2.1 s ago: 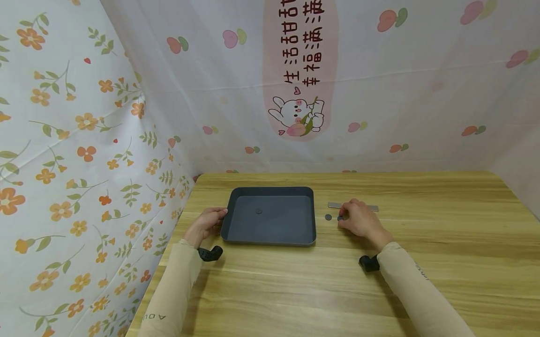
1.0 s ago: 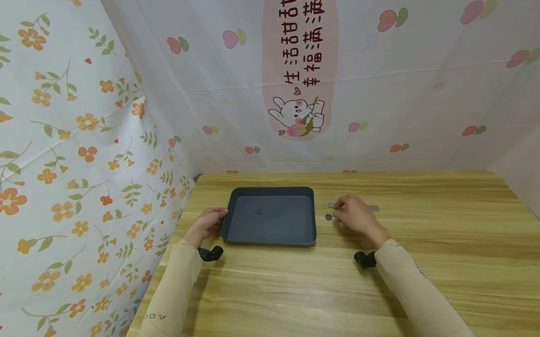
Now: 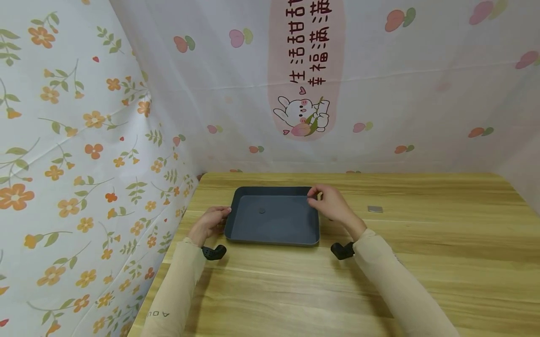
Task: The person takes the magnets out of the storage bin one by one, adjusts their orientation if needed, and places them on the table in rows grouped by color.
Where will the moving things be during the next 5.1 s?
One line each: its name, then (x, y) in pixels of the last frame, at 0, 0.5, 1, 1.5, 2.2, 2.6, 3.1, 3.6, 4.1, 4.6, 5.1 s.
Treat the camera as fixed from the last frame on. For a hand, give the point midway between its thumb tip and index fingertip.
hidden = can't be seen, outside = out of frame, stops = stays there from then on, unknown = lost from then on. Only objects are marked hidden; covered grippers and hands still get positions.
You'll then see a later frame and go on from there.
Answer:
right hand: (311, 199) (292, 195) (273, 200) (268, 205) (266, 212) (265, 213) (265, 215) (270, 216) stops

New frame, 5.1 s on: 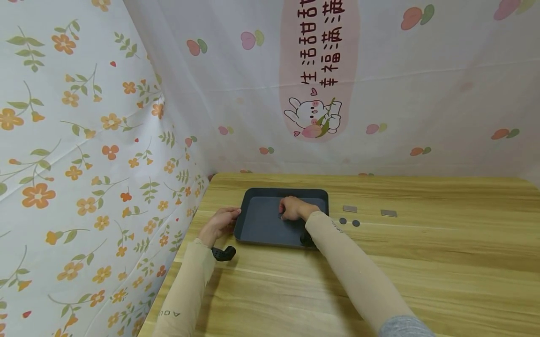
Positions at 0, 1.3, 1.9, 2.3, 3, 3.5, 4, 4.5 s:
round gray magnet: (280, 216) (281, 217) (281, 217) (281, 216) (282, 215) (284, 211) (289, 207) (293, 202)
right hand: (283, 217) (284, 219) (285, 220) (285, 218) (286, 218) (285, 210) (290, 210) (293, 207)

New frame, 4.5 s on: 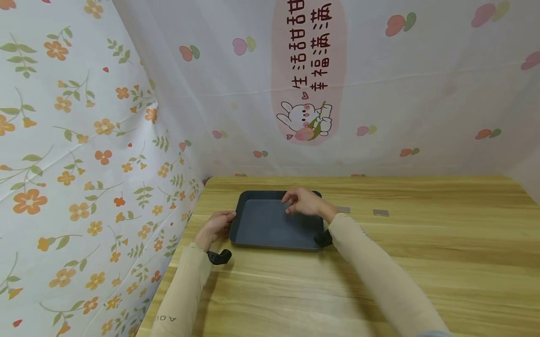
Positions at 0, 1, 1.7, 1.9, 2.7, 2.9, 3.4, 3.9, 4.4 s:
round gray magnet: (287, 204) (305, 194) (321, 196) (326, 198) (341, 202) (347, 203) (358, 207) (370, 212) (379, 217)
right hand: (287, 208) (303, 197) (321, 199) (325, 201) (341, 206) (347, 206) (357, 210) (372, 214) (379, 218)

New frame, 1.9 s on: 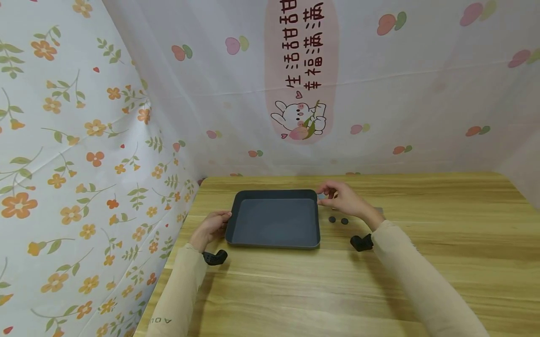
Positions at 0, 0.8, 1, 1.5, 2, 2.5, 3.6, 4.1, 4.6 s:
round gray magnet: (321, 197) (336, 200) (342, 201) (352, 205) (365, 210) (373, 214) (376, 222) stops
right hand: (320, 199) (336, 204) (342, 204) (352, 208) (367, 212) (374, 216) (376, 225) stops

